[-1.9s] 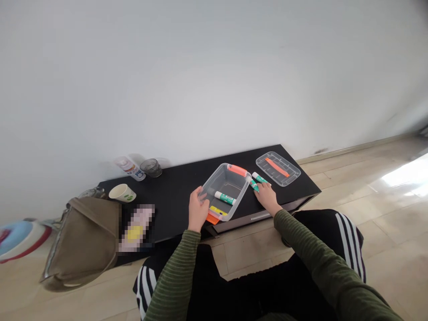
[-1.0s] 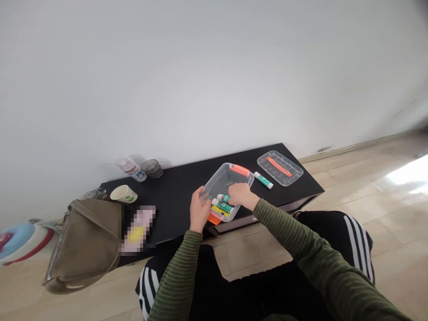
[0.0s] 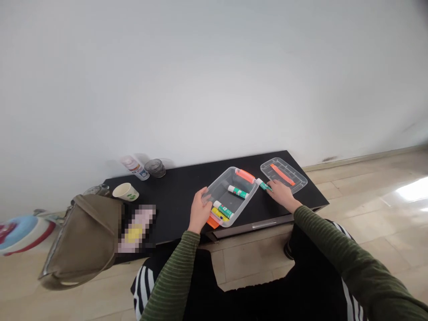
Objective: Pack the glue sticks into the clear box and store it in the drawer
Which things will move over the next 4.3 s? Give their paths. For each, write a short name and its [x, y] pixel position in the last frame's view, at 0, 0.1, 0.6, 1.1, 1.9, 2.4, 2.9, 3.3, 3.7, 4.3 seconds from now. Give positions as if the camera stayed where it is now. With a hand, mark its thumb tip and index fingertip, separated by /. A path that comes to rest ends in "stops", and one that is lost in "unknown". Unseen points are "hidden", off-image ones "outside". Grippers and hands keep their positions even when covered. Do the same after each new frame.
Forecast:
clear plastic box with orange latches: [230, 196] [232, 195] [236, 194] [237, 193] [238, 190] [239, 190] [244, 191] stops
clear lid with orange handle: [284, 176] [284, 176] [284, 176] [284, 176] [282, 172] [274, 163] [262, 175] [252, 184] [247, 189] [245, 189]
green and white glue stick: [263, 185] [264, 186] [268, 166] [246, 184] [257, 185] stops
left hand: [209, 203]/[207, 189] [210, 201]/[209, 187] [214, 195]/[216, 181] [215, 194]/[220, 180] [215, 181]/[213, 178] [214, 183]/[213, 183] [220, 180]/[220, 179] [220, 178]/[223, 183] [224, 181]/[224, 182] [223, 182]/[221, 179]
right hand: [267, 189]/[267, 185] [266, 191]/[266, 187] [267, 177]/[268, 173] [242, 199]/[244, 196] [280, 186]/[280, 185] [287, 176]/[285, 176] unknown

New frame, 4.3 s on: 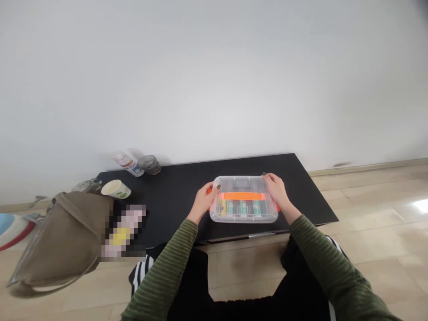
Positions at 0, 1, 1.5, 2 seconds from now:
left hand: [220, 187]/[218, 183] [220, 196]/[220, 195] stops
right hand: [265, 175]/[263, 181] [266, 195]/[266, 187] [267, 196]/[265, 184] [276, 195]/[274, 187]

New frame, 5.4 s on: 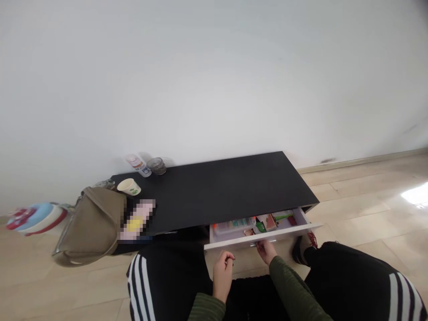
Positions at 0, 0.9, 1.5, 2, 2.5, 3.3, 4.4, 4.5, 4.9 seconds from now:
clear plastic box with orange latches: [233, 226] hidden hidden hidden hidden hidden [258, 219] [255, 211] [240, 189]
clear lid with orange handle: [233, 223] hidden hidden hidden hidden hidden [256, 215] [253, 206] [239, 184]
white drawer with handle: [263, 239] [256, 222] [256, 222] [257, 221] [258, 225] [278, 264] hidden hidden [254, 222]

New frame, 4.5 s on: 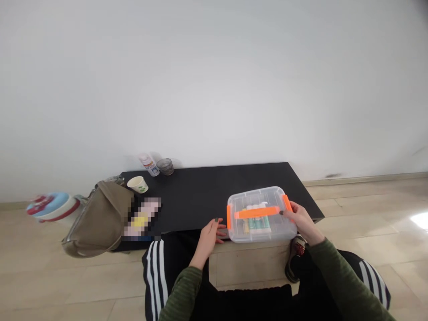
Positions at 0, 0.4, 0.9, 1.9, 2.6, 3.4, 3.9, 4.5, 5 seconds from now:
clear plastic box with orange latches: [260, 218] [246, 196] [246, 196] [245, 194] [226, 184] [213, 184] stops
clear lid with orange handle: [259, 213] [246, 192] [246, 192] [246, 190] [282, 172] [273, 182] stops
green and white glue stick: [259, 222] [259, 222] [259, 222] [259, 222] [259, 222] [259, 222] [231, 195] [212, 176] [234, 205]
green and white glue stick: [265, 221] [265, 221] [265, 221] [265, 221] [265, 221] [265, 221] [234, 191] [212, 171] [233, 199]
left hand: [218, 220]/[222, 220] [227, 190]/[226, 191] [225, 188]/[224, 189] [220, 187]/[221, 195] [203, 185]/[205, 193] [211, 195]/[213, 194] [219, 200]/[219, 198] [218, 198]/[218, 196] [232, 203]/[230, 193]
right hand: [280, 211]/[279, 207] [265, 189]/[266, 194] [269, 186]/[267, 193] [265, 184]/[265, 174] [302, 173]/[307, 169] [280, 197]/[273, 196] unknown

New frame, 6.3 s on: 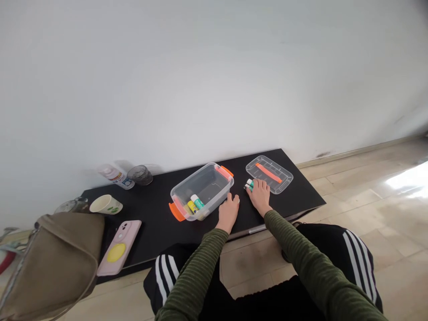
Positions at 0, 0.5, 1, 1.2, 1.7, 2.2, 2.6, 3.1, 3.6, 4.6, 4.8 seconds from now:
yellow glue stick: [192, 207] [192, 207] [190, 207] [190, 207] [192, 206] [229, 204] [242, 212] [246, 206] [267, 181] [259, 185] [259, 185]
green and white glue stick: [197, 202] [197, 202] [196, 201] [195, 201] [193, 200] [242, 202] [248, 212] [244, 202] [267, 179] [254, 185] [255, 184]
white glue stick cap: hidden hidden hidden hidden hidden hidden hidden [239, 197] [229, 199] hidden hidden
right hand: [249, 188]/[253, 182] [235, 190]/[229, 183] [192, 215]/[195, 208] [196, 215]/[197, 208] [199, 210]/[199, 202] [233, 208]/[231, 203] [247, 226]/[247, 222] [246, 219]/[244, 205] [263, 190]/[266, 177] [260, 189]/[256, 183] [261, 191]/[256, 186]

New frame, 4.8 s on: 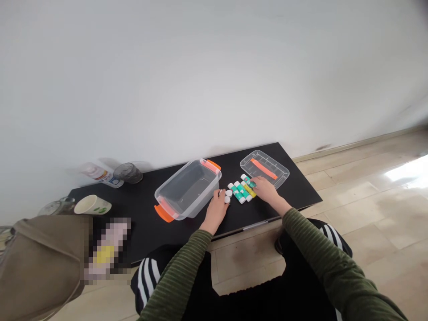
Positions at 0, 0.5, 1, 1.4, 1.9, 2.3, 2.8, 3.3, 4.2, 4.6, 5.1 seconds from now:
green and white glue stick: [243, 191] [243, 191] [243, 191] [243, 191] [243, 189] [245, 182] [241, 192] [242, 193] [242, 201] [247, 189] [244, 190]
white glue stick cap: [227, 200] [227, 200] [227, 200] [226, 198] [225, 196] [226, 193] [227, 189] [229, 191] [232, 196] [240, 183] [240, 184]
left hand: [226, 203]/[226, 192] [242, 217]/[239, 218] [207, 188]/[217, 211] [225, 192]/[226, 203] [226, 199]/[225, 194] [229, 194]/[227, 193] [223, 188]/[225, 189] [227, 191]/[226, 190] [232, 195]/[231, 193] [219, 198]/[222, 191] [222, 201]/[223, 197]
right hand: [255, 188]/[250, 182] [247, 210]/[246, 211] [254, 180]/[258, 206] [252, 187]/[255, 200] [247, 195]/[251, 195] [252, 189]/[253, 187] [249, 197]/[248, 192] [251, 197]/[245, 189] [248, 207]/[244, 202] [251, 195]/[252, 194] [248, 195]/[251, 193]

